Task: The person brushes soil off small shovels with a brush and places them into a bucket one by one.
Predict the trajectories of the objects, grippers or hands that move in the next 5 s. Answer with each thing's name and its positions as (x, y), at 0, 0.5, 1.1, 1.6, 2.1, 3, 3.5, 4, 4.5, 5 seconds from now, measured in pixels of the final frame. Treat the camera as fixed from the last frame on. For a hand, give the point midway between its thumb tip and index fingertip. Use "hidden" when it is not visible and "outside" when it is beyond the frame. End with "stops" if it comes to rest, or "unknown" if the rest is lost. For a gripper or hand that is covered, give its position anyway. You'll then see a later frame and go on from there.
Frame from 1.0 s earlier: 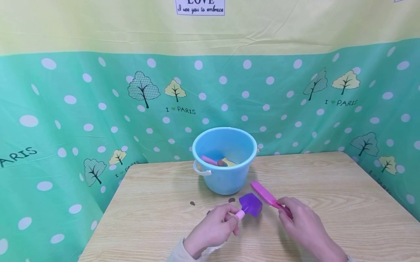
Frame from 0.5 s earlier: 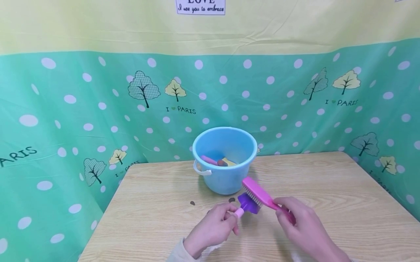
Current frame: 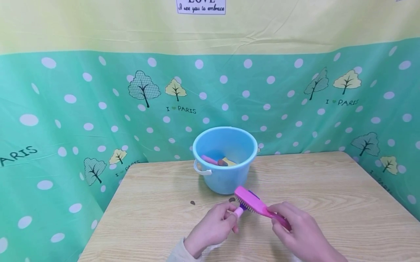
purple shovel with pink handle: (243, 208) (246, 208) (246, 207) (246, 208) (246, 206) (248, 202) (249, 197) (246, 191) (237, 182) (234, 182)
pink scrub brush: (259, 205) (265, 202) (268, 199) (270, 198) (274, 196) (282, 192) (283, 191) (285, 192) (288, 195) (287, 197)
left hand: (238, 215) (239, 217) (239, 217) (240, 218) (238, 216) (239, 213) (236, 208) (236, 203) (230, 195) (227, 194)
right hand: (270, 218) (274, 215) (277, 213) (281, 209) (285, 208) (291, 203) (294, 200) (296, 201) (297, 207) (296, 218)

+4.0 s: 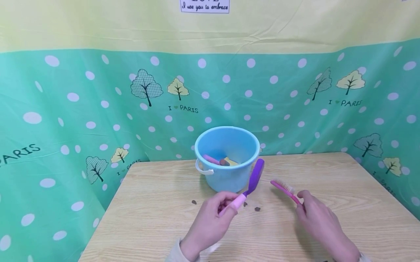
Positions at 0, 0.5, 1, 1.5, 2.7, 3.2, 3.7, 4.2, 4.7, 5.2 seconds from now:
purple shovel with pink handle: (249, 191) (239, 182) (237, 181) (234, 176) (230, 149) (238, 153) (238, 155) (239, 156) (239, 158) hidden
pink scrub brush: (287, 193) (290, 196) (290, 198) (289, 200) (289, 201) (288, 201) (288, 201) (288, 201) (288, 201) hidden
left hand: (239, 203) (232, 195) (230, 194) (226, 189) (223, 158) (231, 159) (234, 157) (237, 159) (232, 160) unknown
right hand: (298, 202) (300, 207) (298, 218) (296, 223) (295, 224) (294, 218) (294, 224) (293, 219) (294, 224) unknown

